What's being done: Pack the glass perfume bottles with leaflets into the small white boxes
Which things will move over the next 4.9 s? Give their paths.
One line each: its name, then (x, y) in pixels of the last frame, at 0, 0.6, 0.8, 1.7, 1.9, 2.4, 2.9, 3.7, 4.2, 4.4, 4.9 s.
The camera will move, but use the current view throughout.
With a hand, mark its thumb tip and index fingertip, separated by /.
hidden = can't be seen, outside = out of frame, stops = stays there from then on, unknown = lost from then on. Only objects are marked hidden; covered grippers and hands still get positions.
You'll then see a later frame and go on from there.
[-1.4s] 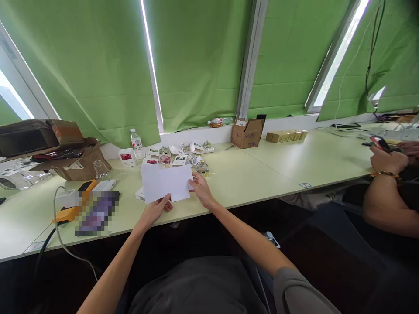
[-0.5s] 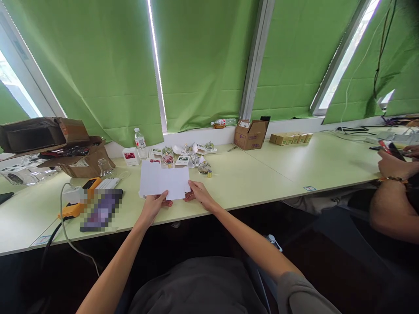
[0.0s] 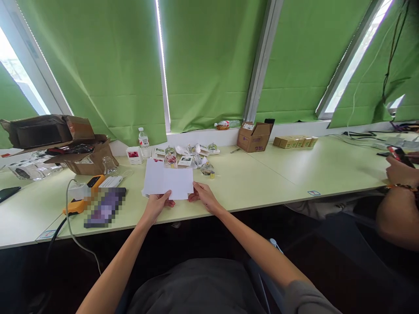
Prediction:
white paper leaflet: (169, 181) (169, 181) (167, 180) (168, 178) (169, 179) (169, 177) (170, 177) (180, 180) stops
left hand: (172, 192)/(172, 190) (173, 191)/(173, 193) (172, 191)/(174, 195) (174, 190)/(177, 195) (178, 195)/(179, 196) (176, 191)/(176, 195) (174, 189)/(173, 188) (172, 191)/(172, 182) stops
right hand: (193, 182)/(190, 191) (192, 182)/(189, 191) (191, 183)/(191, 193) (188, 186)/(186, 190) (188, 186)/(186, 191) (187, 188)/(185, 192) (186, 189)/(184, 193) (186, 188)/(184, 194) (186, 189)/(184, 193) (186, 188)/(185, 194) (189, 184)/(185, 192)

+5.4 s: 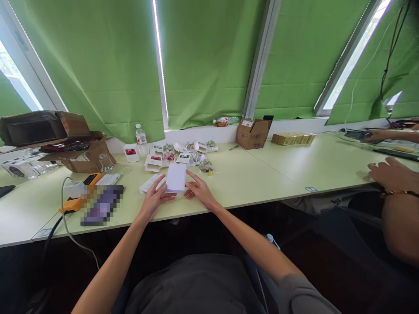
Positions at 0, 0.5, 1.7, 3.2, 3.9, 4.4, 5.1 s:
small white printed box: (150, 183) (150, 183) (150, 183) (154, 182) (155, 182) (148, 174) (144, 176)
left hand: (168, 186)/(165, 176) (169, 185)/(170, 177) (172, 188)/(170, 179) (156, 187)/(141, 178) (156, 186)/(146, 180) (135, 177)/(147, 177) (138, 178)/(151, 179)
right hand: (186, 184)/(188, 171) (181, 197)/(183, 174) (185, 187)/(184, 180) (177, 202)/(174, 193) (180, 198)/(177, 187) stops

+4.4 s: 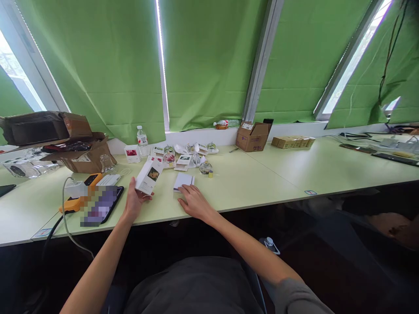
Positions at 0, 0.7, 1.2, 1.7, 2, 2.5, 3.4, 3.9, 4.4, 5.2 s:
left hand: (136, 178)/(148, 178) (139, 179)/(151, 180) (152, 185)/(149, 180) (157, 188)/(152, 181) (155, 189)/(152, 181) (154, 188)/(149, 178) (174, 187)/(174, 188) (171, 187)/(171, 182) (171, 187)/(174, 182) (177, 191)/(179, 185)
right hand: (180, 200)/(177, 189) (180, 200)/(178, 190) (180, 200)/(178, 190) (180, 200)/(178, 191) (180, 200)/(178, 191) (181, 200)/(179, 193) (180, 200)/(178, 200) (190, 185)/(190, 181) (187, 184)/(186, 183) (185, 188)/(186, 188)

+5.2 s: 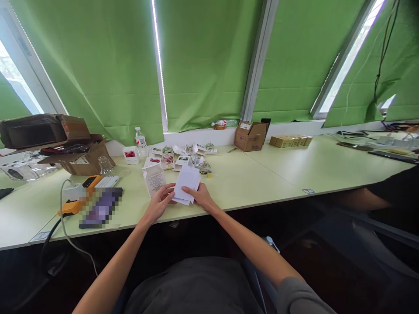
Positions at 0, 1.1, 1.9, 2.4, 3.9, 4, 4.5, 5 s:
white paper leaflet: (187, 184) (185, 187) (174, 199) (177, 193) (195, 173) (198, 172) (198, 173) (194, 175)
small white printed box: (155, 180) (158, 183) (168, 181) (168, 178) (173, 187) (175, 186) (176, 196) (176, 197)
left hand: (175, 192)/(177, 186) (154, 187)/(150, 174) (161, 193)/(160, 176) (164, 190)/(160, 174) (168, 191)/(169, 182) (169, 192)/(170, 181) (170, 192)/(174, 180) (170, 193)/(176, 182)
right hand: (183, 188)/(184, 188) (183, 190)/(183, 186) (175, 207)/(172, 195) (177, 199)/(175, 185) (192, 180)/(192, 176) (194, 178)/(195, 174) (195, 179)/(196, 176) (191, 181)/(191, 178)

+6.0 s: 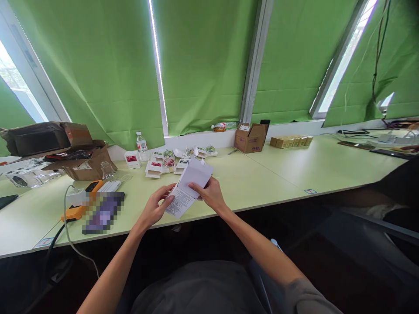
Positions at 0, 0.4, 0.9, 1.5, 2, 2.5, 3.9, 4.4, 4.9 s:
white paper leaflet: (195, 178) (192, 178) (189, 176) (184, 178) (182, 180) (181, 182) (180, 185) stops
left hand: (174, 196)/(178, 185) (174, 197)/(177, 185) (174, 195)/(175, 184) (176, 197)/(173, 184) (176, 197)/(169, 177) (173, 195)/(169, 178) (173, 194)/(172, 179) (173, 194)/(172, 181) (173, 195)/(174, 184)
right hand: (190, 185)/(194, 180) (191, 183)/(194, 183) (193, 181)/(191, 178) (192, 182)/(189, 179) (190, 184)/(188, 179) (189, 185)/(188, 179) (191, 184)/(187, 183) stops

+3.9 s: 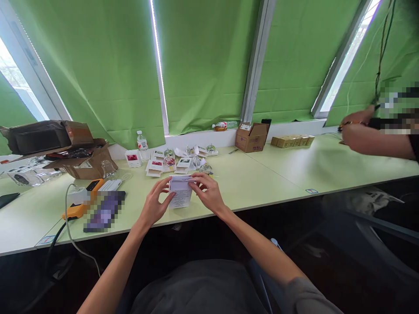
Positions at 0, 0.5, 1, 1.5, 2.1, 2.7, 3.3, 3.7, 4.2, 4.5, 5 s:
left hand: (174, 193)/(173, 178) (174, 193)/(173, 180) (174, 194)/(175, 183) (174, 194)/(174, 184) (175, 195)/(172, 182) (175, 195)/(172, 181) (175, 194)/(172, 181) (173, 193)/(172, 183) (171, 192)/(171, 186) (172, 192)/(173, 181) (173, 193)/(172, 180)

